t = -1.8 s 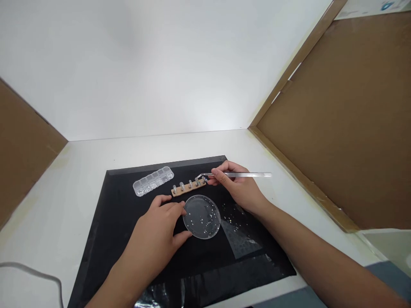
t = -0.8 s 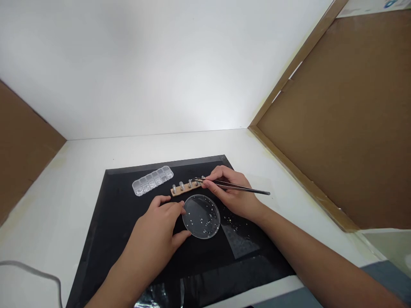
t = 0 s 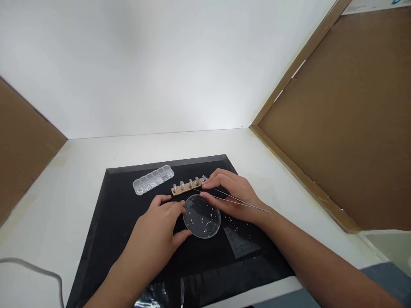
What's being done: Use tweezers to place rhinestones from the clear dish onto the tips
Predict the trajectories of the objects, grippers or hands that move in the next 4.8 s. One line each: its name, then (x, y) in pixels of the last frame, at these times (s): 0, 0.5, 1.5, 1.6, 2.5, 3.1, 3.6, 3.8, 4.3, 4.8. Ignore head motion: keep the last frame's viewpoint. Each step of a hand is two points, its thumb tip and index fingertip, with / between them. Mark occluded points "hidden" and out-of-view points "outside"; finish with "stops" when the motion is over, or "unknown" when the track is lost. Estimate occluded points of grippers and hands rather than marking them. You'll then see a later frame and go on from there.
curved metal tweezers: (231, 198) (230, 202) (232, 200) (233, 198) (250, 181) (240, 185) (233, 192) stops
right hand: (204, 194)/(205, 190) (203, 195)/(203, 190) (204, 195)/(205, 190) (203, 195)/(206, 190) (246, 163)/(226, 166) (224, 171)/(219, 170) (218, 181)/(212, 187) (215, 182)/(211, 188) stops

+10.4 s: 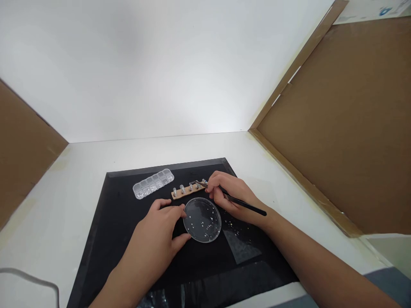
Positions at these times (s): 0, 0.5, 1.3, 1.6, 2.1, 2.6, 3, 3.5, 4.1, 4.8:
curved metal tweezers: (231, 198) (233, 197) (245, 204) (248, 201) (236, 201) (236, 202) (242, 202) (236, 209) (246, 200) (251, 202)
left hand: (184, 233)/(186, 213) (184, 234)/(187, 215) (186, 233)/(189, 220) (191, 231)/(188, 220) (189, 216)/(191, 217) (188, 215)/(189, 217) (181, 209)/(183, 213) (183, 217)/(188, 221) (198, 223)/(203, 226) (194, 222)/(201, 226)
right hand: (214, 189)/(208, 193) (217, 186)/(212, 190) (215, 214)/(223, 221) (223, 190)/(215, 212) (211, 191)/(214, 212) (211, 194)/(215, 214) (215, 192)/(217, 211) (205, 210)/(216, 220) (212, 192)/(219, 207) (216, 189)/(220, 204)

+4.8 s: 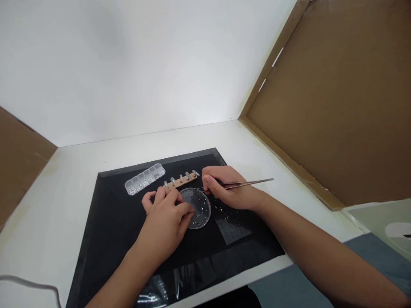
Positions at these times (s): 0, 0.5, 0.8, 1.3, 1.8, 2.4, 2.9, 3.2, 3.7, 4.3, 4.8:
curved metal tweezers: (236, 185) (234, 185) (229, 189) (226, 195) (222, 194) (219, 184) (219, 170) (222, 168) (220, 154) (212, 158) (213, 160)
left hand: (188, 210)/(194, 213) (175, 199)/(178, 202) (176, 202)/(176, 207) (173, 204)/(173, 208) (173, 204)/(172, 207) (173, 204)/(173, 207) (177, 198)/(178, 200) (174, 197)/(176, 199) (173, 194)/(173, 199) stops
right hand: (203, 176)/(209, 191) (200, 184)/(209, 196) (196, 196)/(211, 203) (194, 201)/(208, 209) (193, 199)/(205, 208) (192, 181)/(201, 195) (203, 152)/(205, 170) (206, 150)/(206, 167) (203, 137)/(200, 155) (199, 146)/(198, 158) (199, 149)/(201, 160)

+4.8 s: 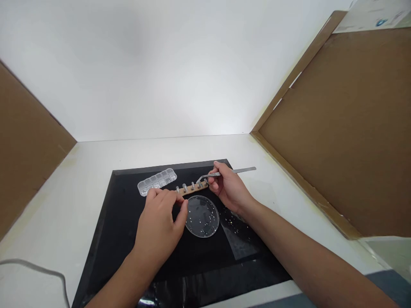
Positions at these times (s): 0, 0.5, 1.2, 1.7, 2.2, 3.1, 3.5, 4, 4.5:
curved metal tweezers: (225, 173) (229, 173) (228, 178) (228, 193) (224, 194) (226, 194) (226, 185) stops
left hand: (184, 201)/(184, 207) (184, 200)/(185, 203) (181, 200)/(183, 202) (181, 200)/(182, 203) (179, 199)/(180, 201) (178, 199)/(180, 201) (183, 197)/(184, 193) (185, 198)/(186, 199) (184, 199)/(186, 200)
right hand: (213, 160)/(213, 171) (217, 160)/(216, 173) (210, 162)/(208, 178) (200, 181)/(203, 192) (197, 182)/(199, 193) (198, 182)/(200, 193) (207, 173)/(209, 186) (207, 177)/(209, 191) (210, 175)/(212, 189)

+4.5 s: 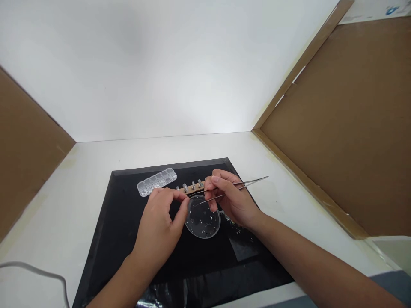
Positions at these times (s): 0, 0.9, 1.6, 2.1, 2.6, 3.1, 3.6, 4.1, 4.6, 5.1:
curved metal tweezers: (230, 187) (246, 198) (241, 200) (233, 199) stops
left hand: (184, 199)/(187, 200) (191, 211)/(194, 213) (183, 211)/(184, 215) (181, 208)/(182, 213) (179, 202)/(178, 210) (188, 213)/(188, 217) (188, 211)/(189, 215) (188, 210)/(190, 216) (186, 210)/(189, 217) (185, 205)/(186, 213)
right hand: (211, 174)/(213, 189) (210, 189)/(217, 199) (210, 191)/(212, 208) (202, 196)/(211, 207) (202, 197)/(210, 208) (202, 197)/(213, 207) stops

